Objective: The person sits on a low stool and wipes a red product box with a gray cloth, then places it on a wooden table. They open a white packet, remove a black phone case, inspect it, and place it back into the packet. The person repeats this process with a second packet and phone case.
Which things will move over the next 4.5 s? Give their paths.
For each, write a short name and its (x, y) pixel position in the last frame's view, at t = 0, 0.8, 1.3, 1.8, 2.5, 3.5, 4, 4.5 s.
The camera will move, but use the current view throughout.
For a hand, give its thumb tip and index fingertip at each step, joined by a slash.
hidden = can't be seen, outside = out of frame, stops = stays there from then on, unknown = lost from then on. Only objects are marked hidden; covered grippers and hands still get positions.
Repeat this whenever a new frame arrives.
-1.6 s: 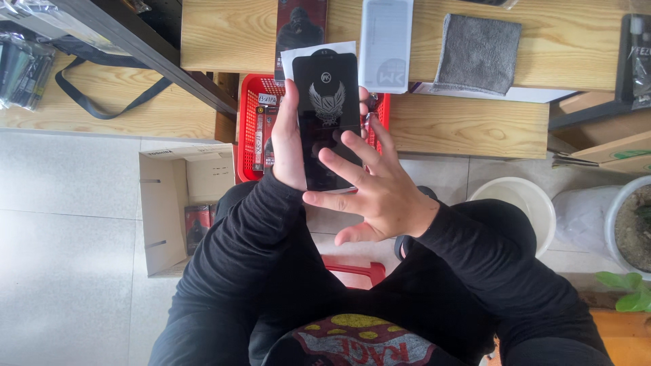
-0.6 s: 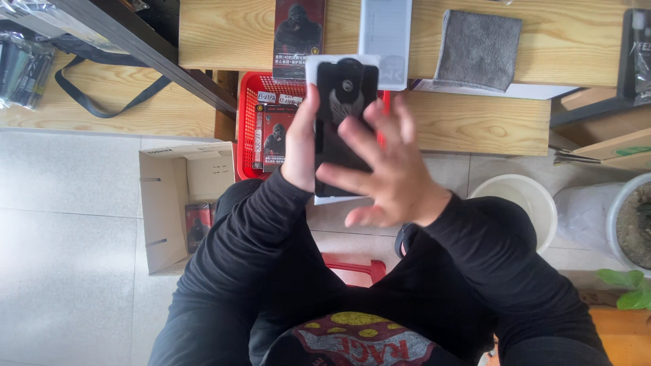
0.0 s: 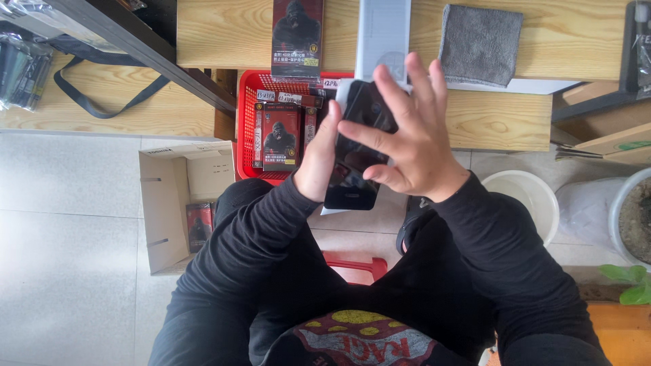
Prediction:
black screen protector with winged logo: (361, 145) (362, 144) (362, 143) (332, 114) (286, 92) (291, 95) (301, 98) (324, 106)
white paper packet: (352, 142) (354, 140) (356, 138) (326, 112) (278, 92) (289, 100) (296, 101) (301, 107)
left hand: (333, 101)/(384, 98) (328, 103)/(395, 123) (331, 96)/(385, 100) (292, 76)/(349, 65) (237, 60)/(283, 28) (233, 64)/(294, 36) (241, 66)/(303, 45) (280, 70)/(299, 41)
right hand: (371, 181)/(343, 124) (408, 131)/(399, 63) (407, 140)/(403, 65) (381, 161)/(363, 96) (366, 196)/(338, 140) (372, 192)/(346, 133) (363, 204)/(336, 149) (360, 223)/(324, 175)

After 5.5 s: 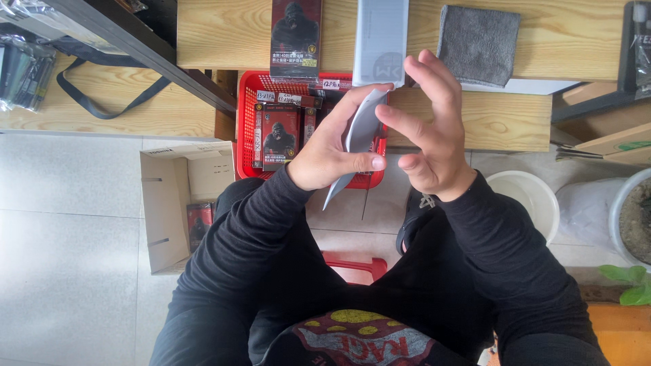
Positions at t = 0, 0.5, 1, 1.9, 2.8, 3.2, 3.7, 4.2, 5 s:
black screen protector with winged logo: (372, 150) (377, 133) (417, 118) (423, 118) (430, 118) (424, 120) (443, 110) (433, 117) (458, 86)
white paper packet: (358, 140) (362, 118) (327, 111) (336, 112) (339, 114) (346, 117) (362, 117) (367, 129) (365, 140)
left hand: (386, 161)/(386, 87) (397, 150)/(368, 72) (321, 92)/(333, 57) (335, 92)/(338, 54) (335, 97)/(333, 93) (345, 97)/(330, 115) (363, 116)/(358, 121) (366, 128)/(354, 131) (369, 120)/(376, 118)
right hand: (411, 164)/(378, 112) (382, 121)/(382, 70) (469, 71)/(388, 75) (478, 77)/(416, 54) (480, 85)/(420, 58) (462, 103)/(418, 61) (490, 86)/(461, 30) (472, 81)/(444, 39) (538, 56)/(501, 40)

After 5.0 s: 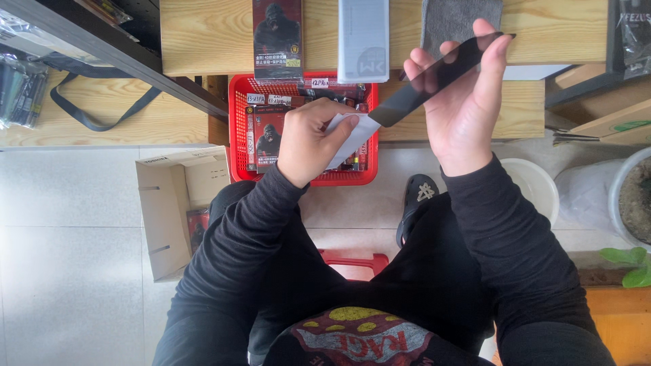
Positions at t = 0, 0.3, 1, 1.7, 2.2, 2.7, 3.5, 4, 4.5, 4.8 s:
black screen protector with winged logo: (435, 78) (433, 79) (432, 76) (403, 92) (366, 89) hidden hidden hidden hidden hidden
white paper packet: (349, 137) (347, 132) (356, 124) (347, 130) (350, 144) (350, 144) (356, 137) (354, 137) (322, 110) (307, 123)
left hand: (351, 117)/(358, 115) (350, 117)/(358, 115) (352, 119)/(355, 113) (361, 125)/(363, 114) (346, 103)/(358, 101) (335, 93)/(351, 87) (364, 121)/(361, 105) (361, 121)/(363, 106) (309, 77)/(314, 88) (233, 60)/(267, 52)
right hand: (509, 43)/(476, 28) (493, 44)/(471, 38) (481, 45)/(467, 45) (440, 51)/(457, 49) (382, 88)/(381, 60) (366, 114)/(357, 88) (374, 107)/(373, 93) (365, 109)/(366, 100) (328, 175)/(326, 176) (319, 184)/(309, 183)

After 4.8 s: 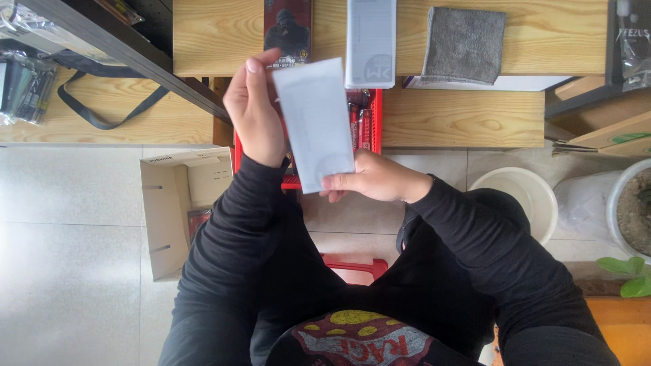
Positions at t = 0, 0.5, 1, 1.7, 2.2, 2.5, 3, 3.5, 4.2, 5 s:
white paper packet: (316, 125) (372, 133) (366, 149) (338, 129) (343, 81) (308, 47) (287, 33) stops
white paper packet: (370, 41) (370, 41) (370, 41) (370, 41) (370, 41) (370, 41) (370, 41) (377, 42) (330, 90) (361, 169)
left hand: (249, 61)/(281, 55) (361, 120)/(351, 127) (375, 115)/(359, 116) (309, 78)/(319, 99) (308, 94)/(304, 65) (292, 71)/(295, 52) (274, 58)/(275, 43) (317, 68)/(276, 36) (290, 58)/(347, 49) (319, 118)/(398, 128)
right hand: (326, 185)/(315, 184) (373, 109)/(372, 133) (380, 104)/(375, 118) (340, 147)/(339, 148) (349, 114)/(339, 118) (357, 102)/(354, 115) (373, 71)/(402, 72) (379, 71)/(397, 82) (360, 123)/(351, 129) (347, 202)/(354, 213)

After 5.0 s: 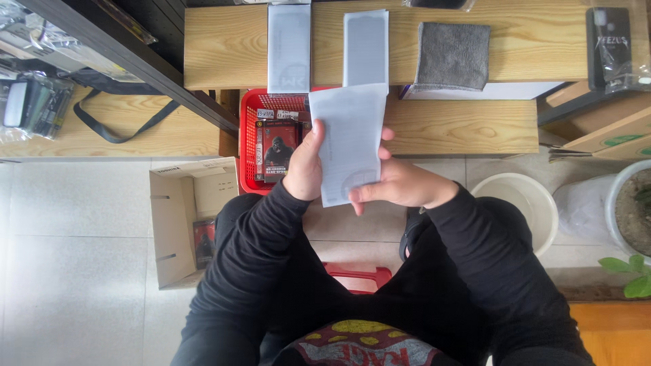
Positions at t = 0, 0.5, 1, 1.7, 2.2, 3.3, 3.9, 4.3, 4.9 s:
white paper packet: (349, 144) (360, 136) (324, 98) (326, 90) (320, 111) (392, 158) (404, 153) (409, 159) (414, 171)
black screen protector with winged logo: hidden hidden hidden (335, 69) hidden (403, 119) (413, 117) (434, 123) (465, 105)
left hand: (315, 113)/(389, 123) (333, 102)/(378, 104) (300, 88)/(359, 90) (310, 103)/(370, 105) (290, 102)/(369, 110) (384, 177)/(404, 167) (393, 177)/(423, 171) (398, 187)/(429, 176) (403, 196)/(435, 188)
right hand: (344, 195)/(351, 207) (393, 138)/(403, 137) (356, 143)/(346, 163) (336, 165)/(335, 170) (336, 184)/(342, 193) (424, 119)/(378, 83) (457, 98)/(406, 79) (498, 73)/(447, 62) (547, 52)/(484, 37)

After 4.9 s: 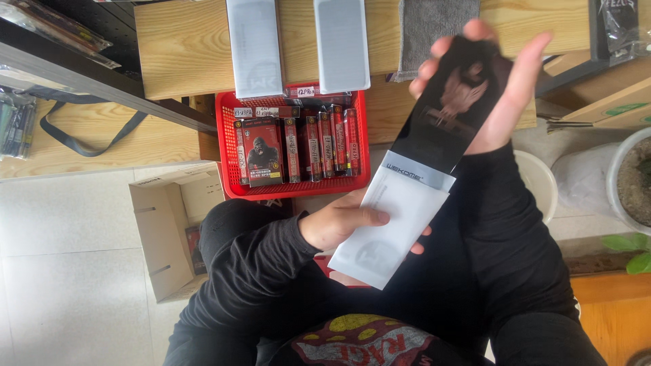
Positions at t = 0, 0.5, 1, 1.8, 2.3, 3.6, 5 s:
white paper packet: (392, 220) (367, 210) (349, 181) (319, 157) (274, 139) (300, 155) (287, 152)
black screen protector with winged logo: (452, 110) (386, 146) (352, 183) (326, 168) (285, 150) (305, 157) (293, 151)
left hand: (389, 219)/(425, 201) (343, 167)/(415, 168) (320, 158)/(377, 161) (284, 141)/(318, 120) (238, 124)/(310, 115) (263, 129)/(300, 115) (246, 126)/(309, 115)
right hand: (545, 44)/(469, 31) (448, 65)/(387, 76) (388, 121)/(341, 103) (348, 205)/(317, 151) (327, 270)/(284, 229) (329, 251)/(293, 201) (318, 267)/(280, 226)

